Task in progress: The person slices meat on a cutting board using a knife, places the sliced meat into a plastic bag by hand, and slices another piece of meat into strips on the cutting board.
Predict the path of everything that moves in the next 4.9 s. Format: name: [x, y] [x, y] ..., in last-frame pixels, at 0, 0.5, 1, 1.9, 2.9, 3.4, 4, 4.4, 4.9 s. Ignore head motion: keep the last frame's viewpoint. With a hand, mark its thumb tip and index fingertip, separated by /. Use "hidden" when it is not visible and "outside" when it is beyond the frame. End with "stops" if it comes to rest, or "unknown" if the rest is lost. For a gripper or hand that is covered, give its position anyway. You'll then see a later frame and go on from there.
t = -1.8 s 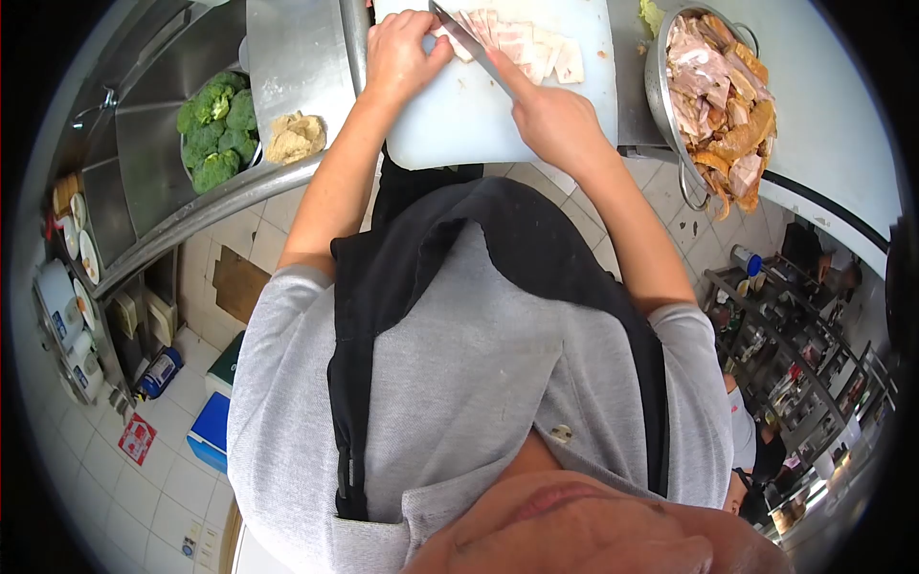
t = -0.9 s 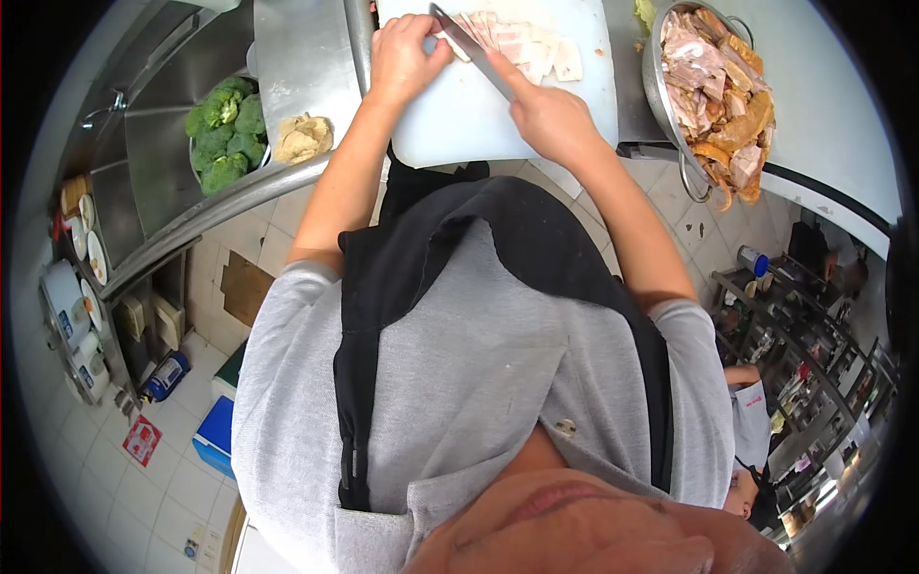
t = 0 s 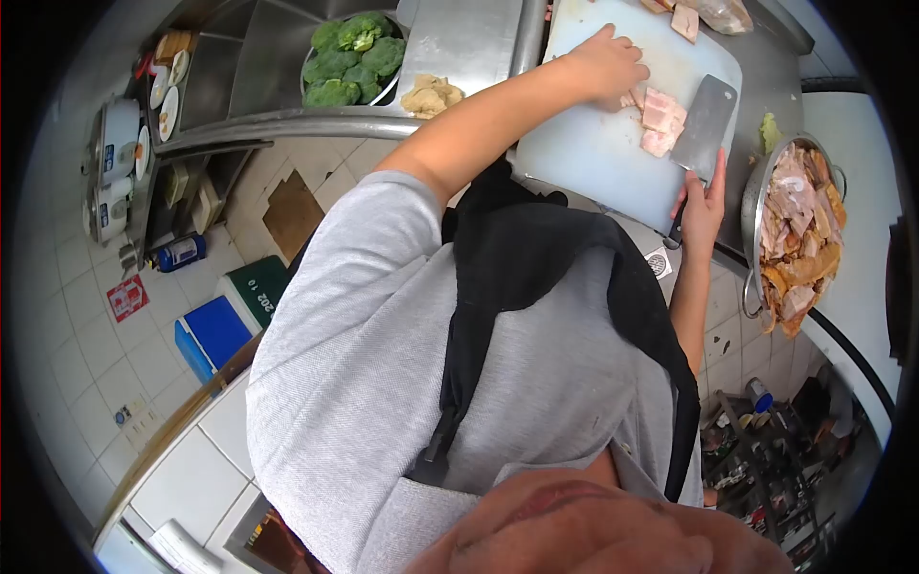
steel cleaver: [702, 132] [707, 133] [711, 134] [710, 135] [709, 137] [710, 139] [727, 162] [721, 180] [716, 182]
bunch of lean meat strips: [630, 96] [620, 94] [606, 94] hidden hidden hidden hidden hidden hidden
stack of pale pork slices: [662, 119] [662, 119] [662, 119] [666, 123] [660, 126] [618, 94] [660, 112] hidden hidden
left hand: [613, 94]/[631, 78] [606, 95]/[608, 81] [588, 95]/[593, 83] [663, 110]/[682, 84] [653, 131]/[661, 104] [621, 105]/[617, 86] [658, 124]/[669, 93] [682, 141]/[687, 113] [689, 152]/[700, 133]
right hand: [690, 173]/[718, 151] [692, 176]/[719, 152] [694, 177]/[719, 152] [693, 176]/[717, 151] [693, 175]/[717, 151] [694, 179]/[719, 151] [712, 217]/[739, 181] [705, 236]/[730, 201] [700, 241]/[725, 200]

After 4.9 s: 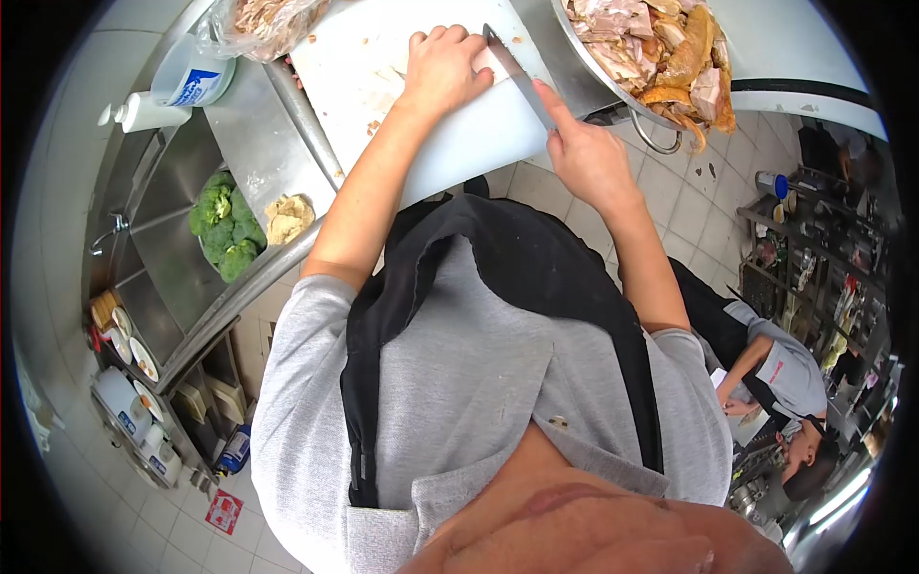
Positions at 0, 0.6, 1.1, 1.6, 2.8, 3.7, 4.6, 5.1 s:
steel cleaver: [518, 76] [512, 72] [511, 74] [505, 75] [498, 74] [491, 66] [463, 54] [444, 67]
left hand: [485, 73]/[480, 47] [484, 71]/[478, 48] [479, 70]/[473, 51] [474, 69]/[468, 53] [468, 67]/[464, 53] [463, 61]/[462, 53] [408, 77]/[394, 56] [421, 75]/[409, 55]
right hand: [555, 137]/[541, 82] [554, 130]/[534, 78] [553, 131]/[533, 79] [545, 129]/[526, 78] [536, 128]/[515, 79] [530, 119]/[512, 70] [513, 103]/[488, 55] [506, 115]/[465, 75]

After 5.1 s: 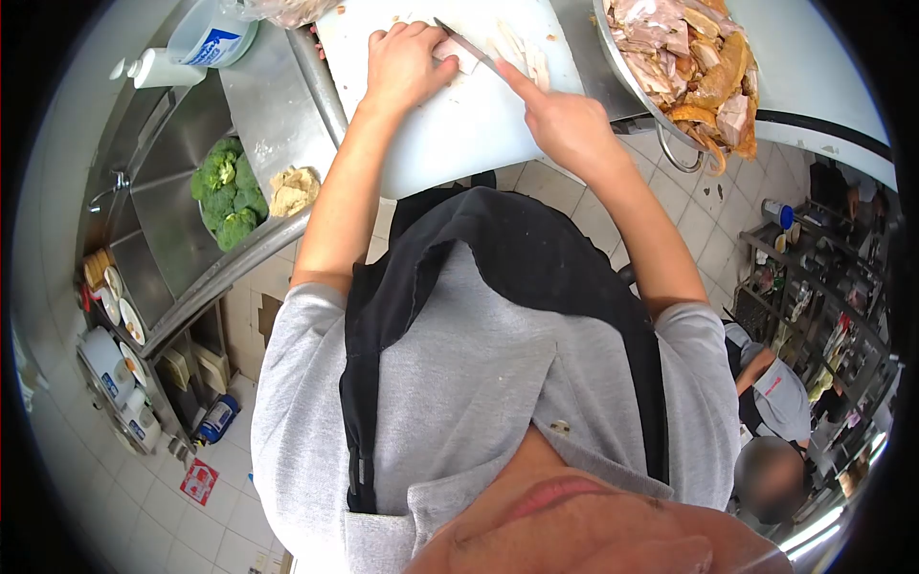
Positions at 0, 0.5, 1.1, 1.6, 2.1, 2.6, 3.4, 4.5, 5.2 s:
steel cleaver: [477, 55] [471, 51] [460, 43] [454, 35] [450, 36] [446, 38] [462, 58] [465, 67] [495, 51]
stack of pale pork slices: [458, 56] [455, 55] [453, 55] [451, 57] [444, 58] [437, 65] [432, 77] [419, 77] [444, 65]
left hand: [451, 59]/[441, 38] [449, 60]/[439, 40] [442, 59]/[436, 46] [438, 59]/[434, 49] [436, 60]/[433, 53] [432, 58]/[431, 53] [429, 57]/[427, 50] [413, 63]/[397, 55] [441, 43]/[432, 35]
right hand: [533, 111]/[498, 66] [529, 108]/[493, 62] [518, 92]/[482, 48] [510, 86]/[474, 43] [506, 83]/[471, 40] [504, 83]/[468, 41] [516, 97]/[480, 54] [514, 113]/[486, 67] [537, 104]/[514, 54]

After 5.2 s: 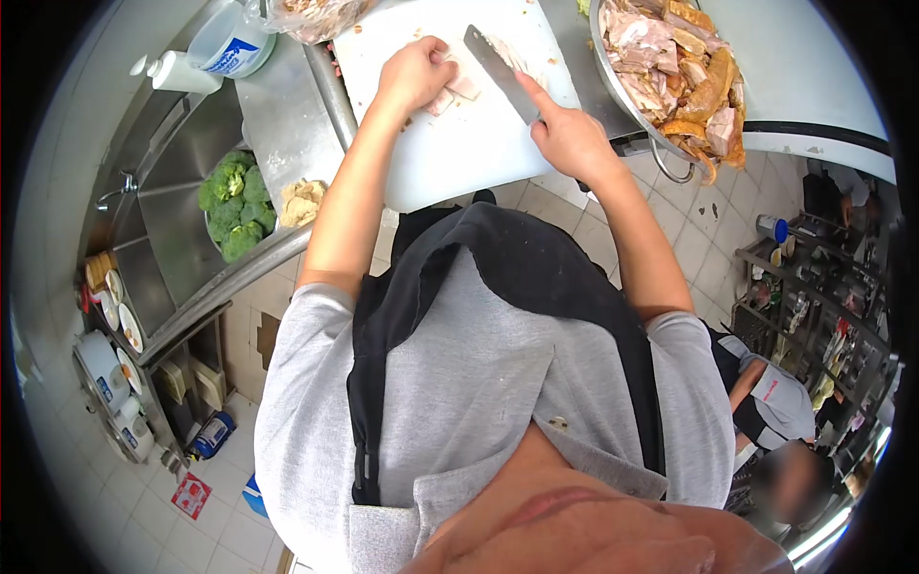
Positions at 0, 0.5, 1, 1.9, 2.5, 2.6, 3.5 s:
steel cleaver: [501, 73] [483, 82] [470, 73] [483, 75] [471, 68] [472, 80] [466, 69]
left hand: [451, 65]/[442, 57] [456, 86]/[450, 70] [456, 87]/[448, 73] [446, 81]/[443, 68] stops
right hand: [540, 123]/[519, 75] [534, 137]/[500, 91] [519, 121]/[486, 76] [528, 121]/[500, 75] [519, 118]/[487, 69] [522, 132]/[489, 84] [515, 114]/[485, 71]

